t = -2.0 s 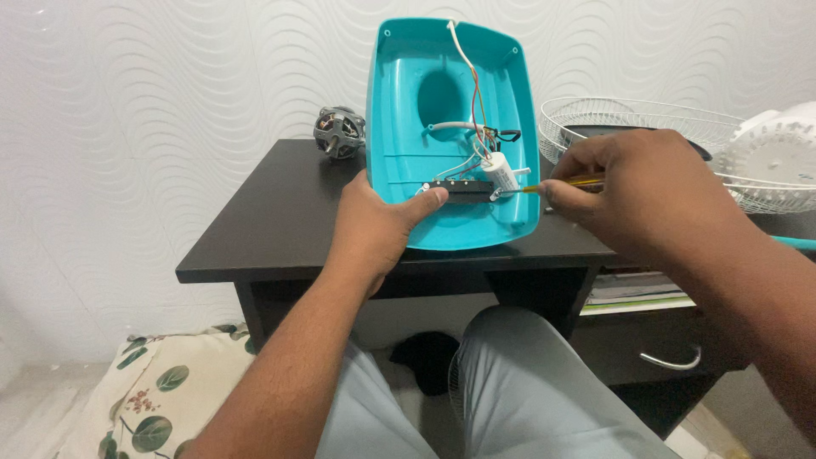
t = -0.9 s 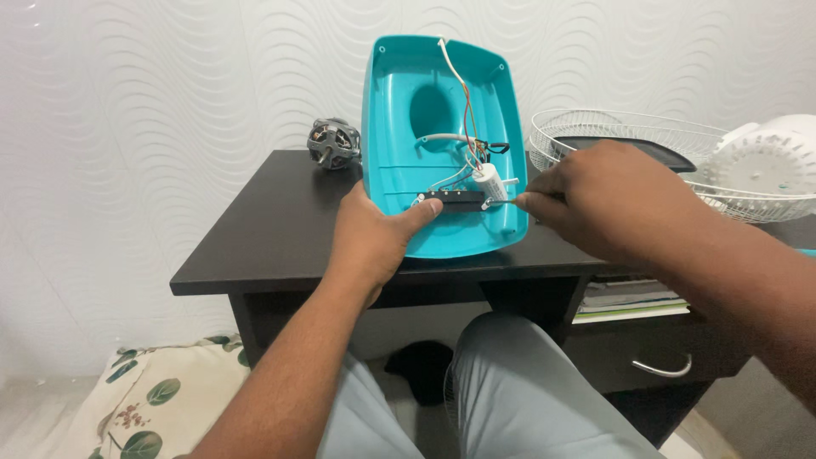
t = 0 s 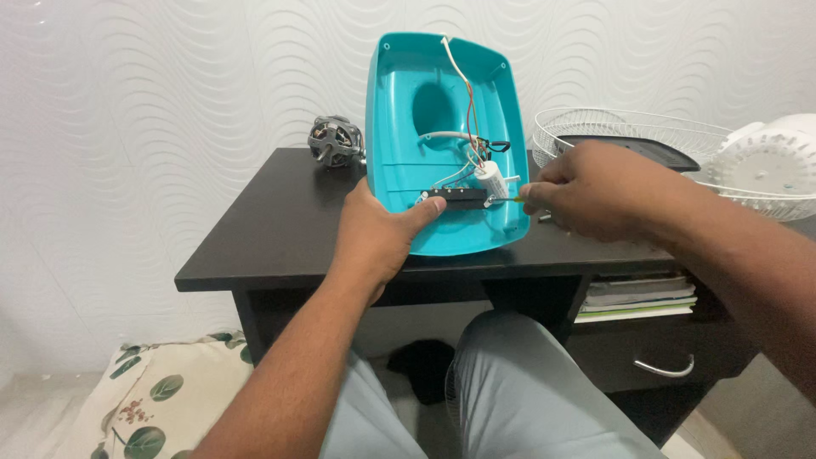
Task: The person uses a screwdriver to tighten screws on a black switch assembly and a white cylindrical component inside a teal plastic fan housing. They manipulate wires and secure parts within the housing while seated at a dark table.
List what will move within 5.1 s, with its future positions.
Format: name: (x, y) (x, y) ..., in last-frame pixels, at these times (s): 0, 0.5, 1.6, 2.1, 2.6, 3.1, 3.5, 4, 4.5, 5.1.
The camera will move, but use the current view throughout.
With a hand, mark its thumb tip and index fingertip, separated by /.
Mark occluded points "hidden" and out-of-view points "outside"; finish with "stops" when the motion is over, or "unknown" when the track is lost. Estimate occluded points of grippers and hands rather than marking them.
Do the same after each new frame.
yellow-handled screwdriver: (524, 199) (521, 197) (514, 200) (516, 199) (519, 203) (512, 214) (536, 206) (544, 210) (546, 209) (535, 201)
left hand: (439, 206)/(418, 185) (438, 206)/(417, 184) (438, 207)/(414, 186) (436, 205)/(419, 185) (436, 206)/(417, 184) (440, 189)/(411, 171) (410, 154)/(336, 122) (467, 215)/(472, 183) (473, 214)/(476, 183) (473, 210)/(474, 190)
right hand: (528, 195)/(539, 214) (524, 206)/(539, 200) (518, 204)/(535, 204) (524, 210)/(539, 203) (524, 197)/(542, 231) (518, 222)/(535, 227) (539, 216)/(555, 215) (529, 220)/(533, 203) (528, 222)/(528, 201) (532, 217)/(524, 195)

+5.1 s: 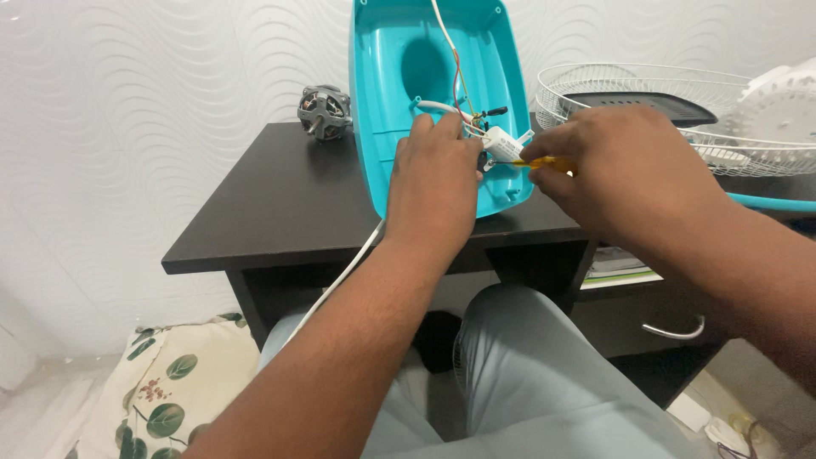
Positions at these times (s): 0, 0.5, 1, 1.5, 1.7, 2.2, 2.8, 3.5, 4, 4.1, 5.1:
yellow-handled screwdriver: (543, 162) (524, 160) (518, 157) (573, 157) (547, 171) (576, 175) (747, 181) (680, 154) (713, 129) (710, 122) (462, 121)
small metal screw: hidden hidden hidden hidden hidden hidden hidden hidden (629, 164) (623, 152) (397, 169)
left hand: (475, 177)/(476, 154) (481, 183)/(476, 148) (477, 180)/(476, 144) (416, 170)/(409, 152) (408, 198)/(402, 161) (403, 196)/(397, 167) (498, 165)/(499, 142) (613, 192)/(624, 139) (622, 170)/(621, 137) (621, 163)/(619, 135) (399, 181)/(389, 169)
right hand: (539, 180)/(530, 156) (522, 171)/(516, 150) (525, 160)/(530, 158) (565, 161)/(564, 119) (543, 184)/(529, 148) (558, 209)/(544, 191) (702, 206)/(708, 203) (626, 203)/(639, 194) (641, 168)/(642, 173) (639, 155)/(634, 162) (423, 177)/(416, 136)

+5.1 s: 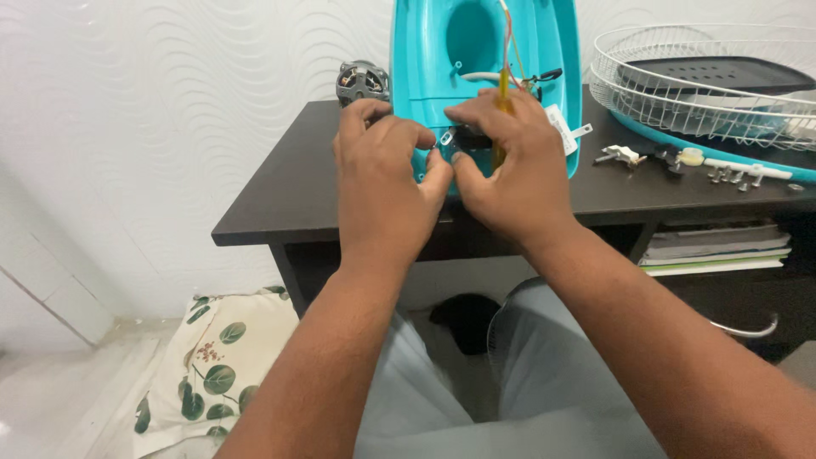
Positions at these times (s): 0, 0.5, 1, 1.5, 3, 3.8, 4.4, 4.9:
small metal screw: (435, 147) (441, 147) (449, 136) (438, 138) stops
left hand: (436, 159)/(427, 147) (443, 158)/(433, 147) (452, 146)/(445, 138) (446, 150)/(433, 140) (441, 146)/(438, 141) (437, 150)/(437, 141) stops
right hand: (460, 155)/(454, 113) (447, 154)/(440, 133) (452, 146)/(449, 131) (461, 154)/(452, 107) (454, 155)/(445, 111) stops

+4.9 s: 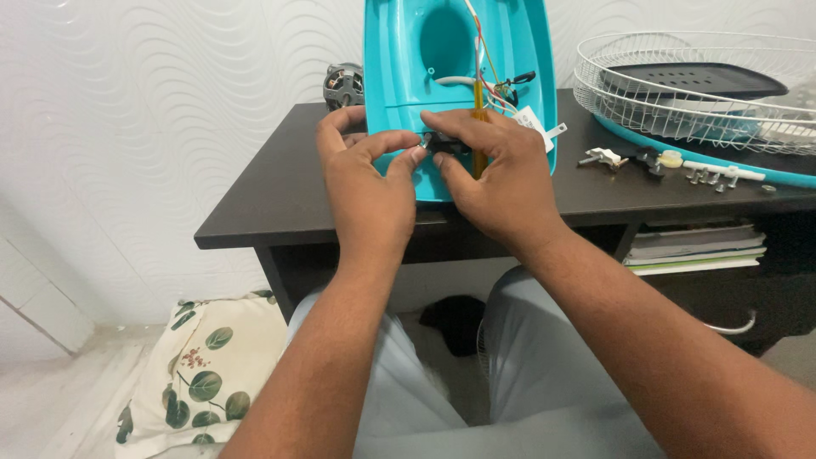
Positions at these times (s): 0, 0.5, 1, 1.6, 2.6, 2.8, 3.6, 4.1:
yellow-handled screwdriver: (478, 105) (477, 105) (477, 102) (477, 102) (502, 98) (503, 77) (489, 141) (477, 141)
left hand: (420, 149)/(419, 146) (428, 151)/(423, 143) (425, 147)/(419, 134) (426, 150)/(422, 136) (425, 151)/(421, 135) (422, 156)/(418, 138) (427, 147)/(421, 128) (425, 154)/(423, 136)
right hand: (439, 156)/(427, 114) (436, 155)/(425, 115) (442, 158)/(427, 117) (441, 159)/(427, 118) (516, 158)/(484, 32) (507, 126)/(520, 89) (466, 156)/(478, 129) (458, 156)/(474, 131)

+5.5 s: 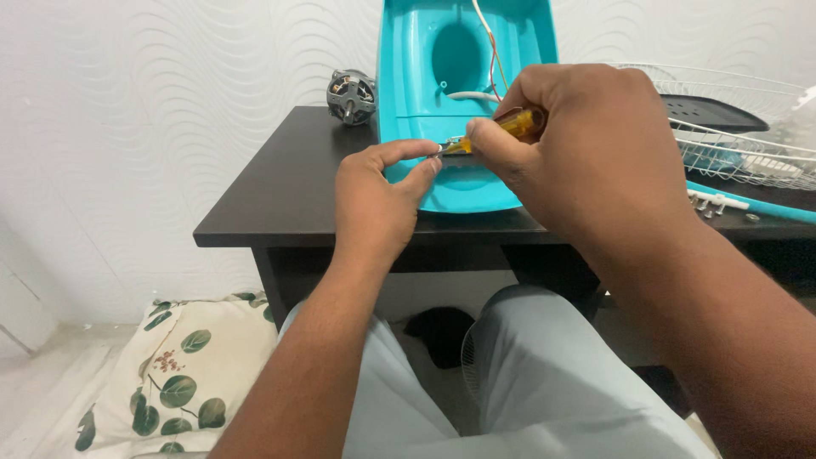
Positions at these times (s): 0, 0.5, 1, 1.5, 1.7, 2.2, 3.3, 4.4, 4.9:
yellow-handled screwdriver: (495, 131) (486, 130) (495, 135) (505, 151) (505, 153) (500, 151) (492, 138) (503, 134) (504, 142)
left hand: (435, 161)/(434, 146) (436, 161)/(434, 146) (427, 150)/(399, 83) (448, 136)/(448, 129) (442, 146)/(448, 128) (441, 151)/(450, 128) (442, 152)/(447, 126) (446, 153)/(452, 128) (444, 159)/(445, 137)
right hand: (481, 133)/(514, 126) (473, 130)/(514, 125) (488, 144)/(505, 122) (490, 152)/(511, 147) (501, 150)/(525, 145) (498, 158)/(526, 162) (482, 153)/(519, 142) (498, 128)/(532, 126) (501, 126)/(537, 128)

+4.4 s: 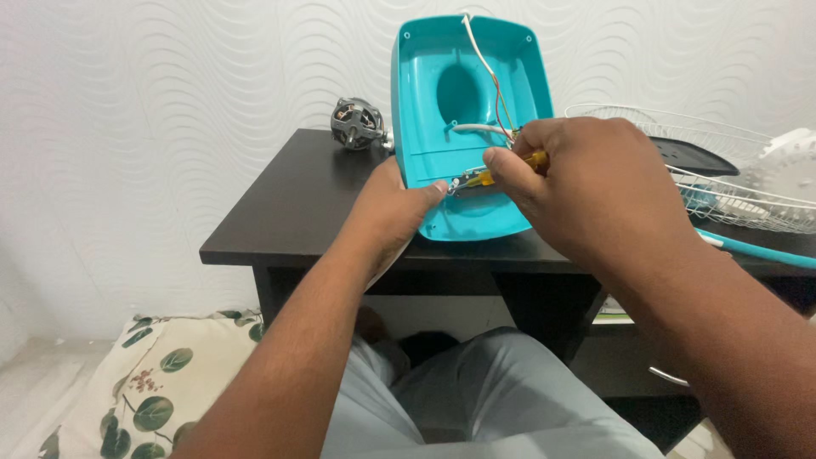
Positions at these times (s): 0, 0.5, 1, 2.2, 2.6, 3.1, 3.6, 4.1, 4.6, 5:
left hand: (446, 185)/(451, 162) (443, 190)/(444, 170) (440, 185)/(443, 163) (435, 192)/(435, 167) (440, 189)/(442, 162) (440, 193)/(442, 161) (448, 199)/(440, 163) (446, 204)/(440, 163) (447, 204)/(440, 165) (450, 206)/(437, 174)
right hand: (495, 167)/(526, 166) (498, 166)/(530, 168) (496, 177)/(527, 182) (497, 198)/(511, 163) (482, 184)/(514, 177) (492, 197)/(515, 167) (501, 164)/(534, 178) (487, 180)/(504, 162) (476, 180)/(499, 174) (494, 188)/(508, 168)

